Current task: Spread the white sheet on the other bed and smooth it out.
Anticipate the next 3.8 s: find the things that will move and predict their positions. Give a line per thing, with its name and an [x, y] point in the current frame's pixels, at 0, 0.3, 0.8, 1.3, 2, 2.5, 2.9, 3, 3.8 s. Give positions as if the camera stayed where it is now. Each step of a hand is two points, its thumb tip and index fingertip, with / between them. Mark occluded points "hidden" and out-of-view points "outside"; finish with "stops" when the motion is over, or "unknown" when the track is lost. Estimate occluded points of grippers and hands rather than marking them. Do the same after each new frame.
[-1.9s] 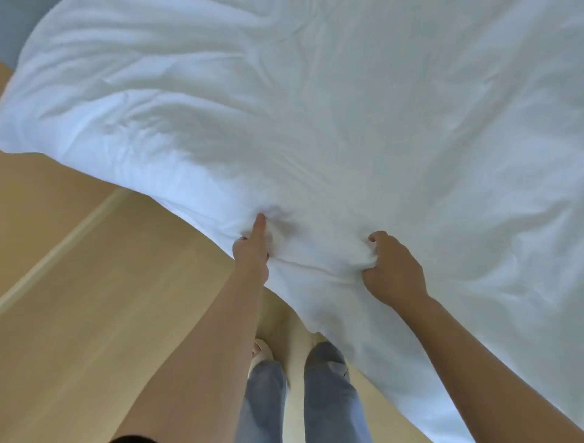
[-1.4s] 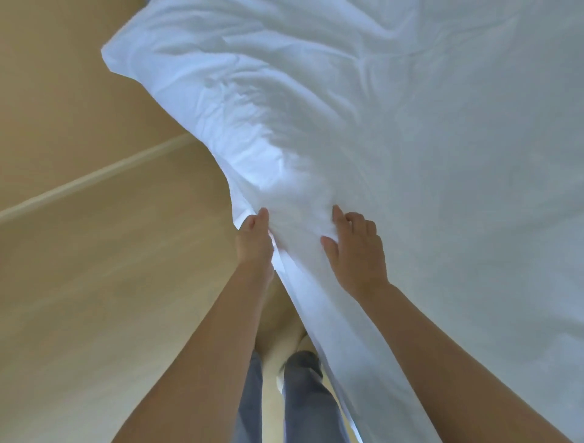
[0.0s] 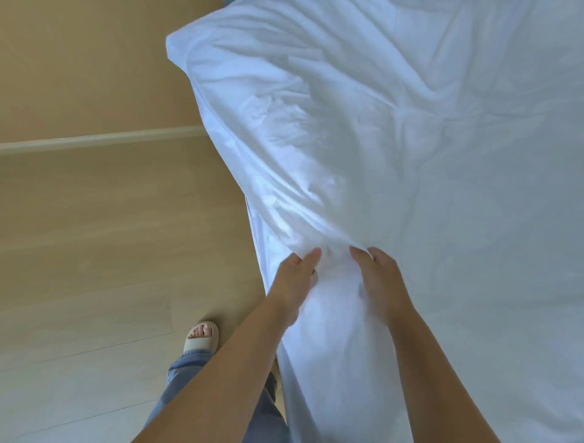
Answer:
white sheet (duvet cover): [411, 192] [412, 209] [425, 223] [435, 224] [435, 231] [441, 235] [409, 241] [412, 242] [381, 242]
left hand: [320, 249]/[322, 258] [341, 246]/[342, 248] [341, 269]/[330, 269] [363, 259]/[352, 267] [373, 278]/[322, 274] [257, 316]/[260, 318] [316, 293]/[314, 284] [331, 290]/[312, 277] [279, 300]/[279, 298]
right hand: [352, 247]/[354, 266] [379, 257]/[359, 264] [407, 276]/[413, 287] [446, 263]/[447, 267] [391, 281]/[397, 283] [384, 271]/[390, 296] [400, 278]/[402, 293] [418, 277]/[419, 293] [352, 290]/[355, 306]

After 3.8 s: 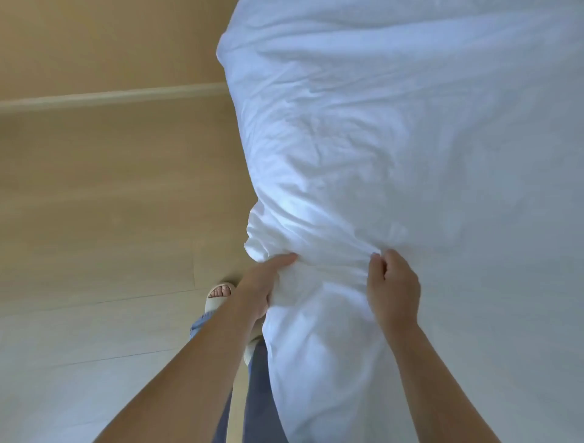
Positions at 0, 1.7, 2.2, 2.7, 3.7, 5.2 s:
white sheet (duvet cover): [420, 201] [326, 89] [346, 60] [266, 13] [294, 53] outside
left hand: [298, 259]/[298, 258] [253, 158]/[256, 169] [266, 114]/[266, 119] [237, 33]/[238, 54] [249, 67]/[237, 72] outside
right hand: [379, 254]/[382, 271] [350, 59]/[356, 70] [317, 89]/[322, 78] outside outside/[286, 0] outside

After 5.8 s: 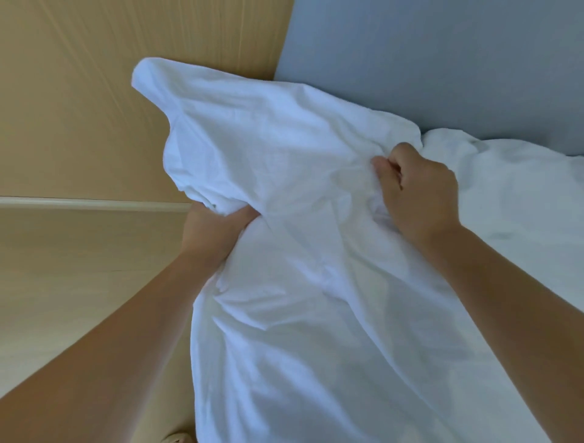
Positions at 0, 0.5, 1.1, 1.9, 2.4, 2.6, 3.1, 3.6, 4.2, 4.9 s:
white sheet (duvet cover): [374, 265] [373, 254] [429, 376] outside outside outside outside outside outside hidden
left hand: [261, 204]/[237, 199] [253, 211]/[224, 211] outside/[281, 441] outside outside outside outside outside outside unknown
right hand: [379, 153]/[395, 173] [419, 124]/[433, 139] outside outside outside outside outside outside unknown

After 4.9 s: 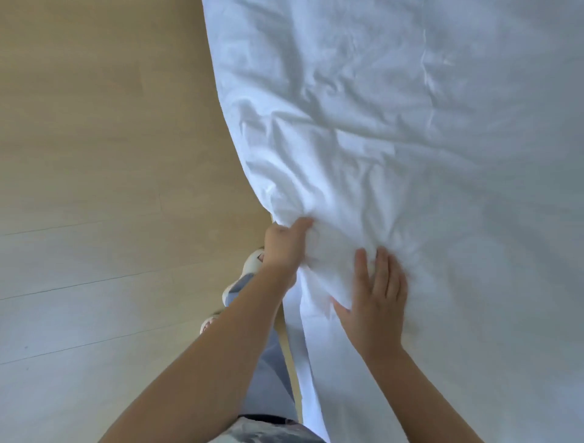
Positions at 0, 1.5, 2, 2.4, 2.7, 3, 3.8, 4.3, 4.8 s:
white sheet (duvet cover): [424, 192] [560, 315] [532, 307] [517, 341] [511, 303] [467, 295] [461, 296] [455, 298] [470, 319]
left hand: [311, 219]/[311, 228] [451, 324]/[448, 335] [399, 352]/[392, 356] [407, 337]/[423, 339] [346, 343]/[365, 367] [315, 361]/[323, 390] [314, 328]/[313, 353] [290, 349]/[294, 367] [371, 369]/[361, 367]
right hand: [336, 306]/[361, 258] [500, 314]/[484, 318] [444, 319]/[445, 331] [536, 320]/outside [464, 313]/[489, 335] [458, 305]/[484, 326] [452, 304]/[475, 323] [425, 314]/[446, 328] [415, 339]/[427, 343]

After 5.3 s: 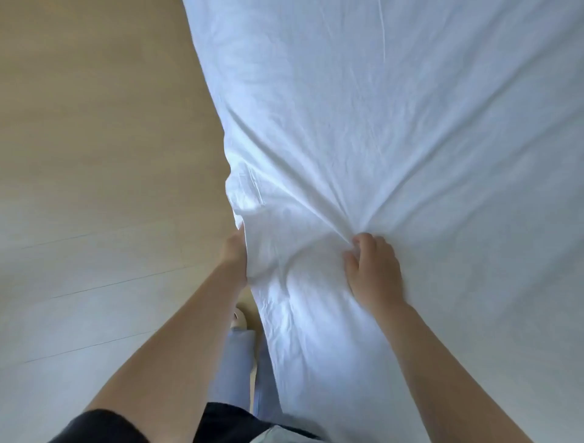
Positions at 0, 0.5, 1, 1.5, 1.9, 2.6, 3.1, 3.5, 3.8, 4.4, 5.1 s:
white sheet (duvet cover): [415, 192] [418, 273] [466, 344] [458, 404] [426, 418] [430, 417] outside outside outside [436, 374] [454, 440]
left hand: [252, 227]/[266, 233] [356, 358]/[346, 337] outside/[398, 421] outside outside outside outside outside outside outside outside
right hand: [349, 249]/[357, 242] [338, 398]/[381, 368] [407, 411]/[402, 413] outside [310, 436]/[324, 426] outside outside outside outside outside/[390, 423] outside/[374, 440]

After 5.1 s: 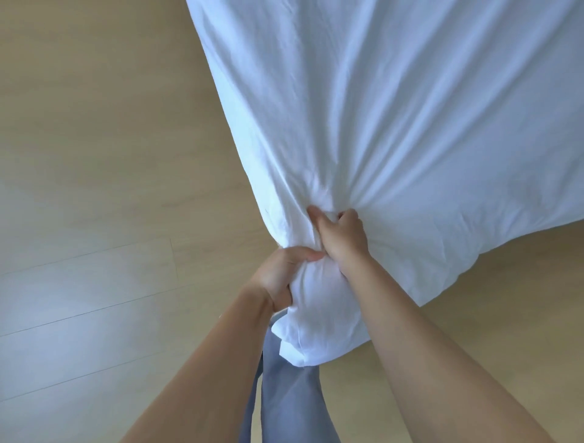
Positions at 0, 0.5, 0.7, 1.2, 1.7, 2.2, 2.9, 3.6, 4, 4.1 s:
white sheet (duvet cover): [388, 132] [384, 135] [380, 134] [384, 140] [459, 129] [505, 121] [520, 118] [575, 91] [550, 101] [553, 103]
left hand: [325, 259]/[335, 248] [297, 232]/[306, 242] [292, 232]/[298, 244] [280, 255]/[255, 254] [483, 208]/[452, 180] [504, 179]/[504, 185] [557, 198]/[541, 172] [572, 155]/[580, 160] outside outside/[579, 181]
right hand: [310, 204]/[333, 216] [349, 184]/[364, 215] [368, 186]/[380, 218] [407, 234]/[426, 237] [488, 203]/[511, 202] [567, 167]/[564, 181] outside/[580, 200] outside outside/[583, 196] outside/[579, 180]

